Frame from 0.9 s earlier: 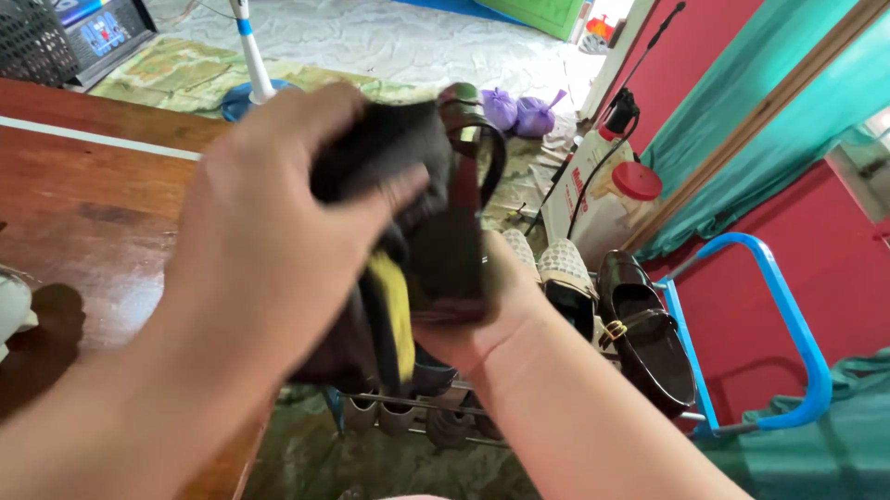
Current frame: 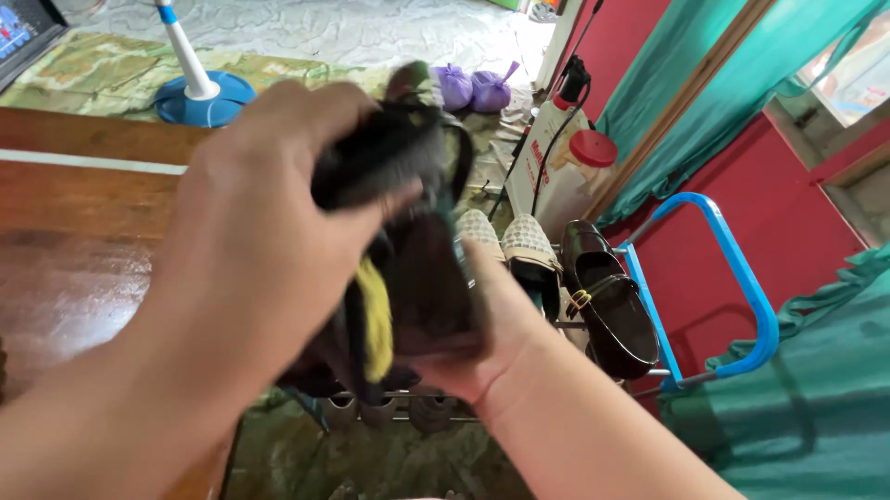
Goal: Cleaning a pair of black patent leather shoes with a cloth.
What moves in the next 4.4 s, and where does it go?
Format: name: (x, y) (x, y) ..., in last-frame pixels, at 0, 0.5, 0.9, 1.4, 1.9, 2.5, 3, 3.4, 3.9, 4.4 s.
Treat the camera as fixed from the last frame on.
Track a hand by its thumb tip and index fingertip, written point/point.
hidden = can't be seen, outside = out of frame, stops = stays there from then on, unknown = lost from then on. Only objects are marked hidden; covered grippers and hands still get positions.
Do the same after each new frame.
black patent leather shoe: (424, 243) (455, 236) (433, 239) (394, 236) (400, 214) (446, 143) (465, 116) (488, 140) (527, 151) (495, 170)
black and yellow cloth: (364, 215) (459, 134) (422, 167) (372, 179) (350, 152) (452, 230) (464, 258) (459, 218) (510, 259) (406, 189)
left hand: (408, 187)/(389, 127) (491, 141)/(513, 82) (450, 163)/(457, 102) (410, 168)/(408, 111) (389, 132)/(377, 73) (490, 214)/(488, 142) (473, 247)/(482, 161) (482, 208)/(493, 135) (515, 271)/(536, 183) (465, 161)/(457, 91)
right hand: (426, 226)/(378, 228) (482, 208)/(463, 200) (423, 233)/(414, 220) (416, 204)/(361, 222) (433, 180)/(372, 197) (446, 191)/(394, 202) (478, 174)/(438, 181) (493, 167)/(433, 164) (481, 164)/(440, 156) (500, 163)/(443, 143)

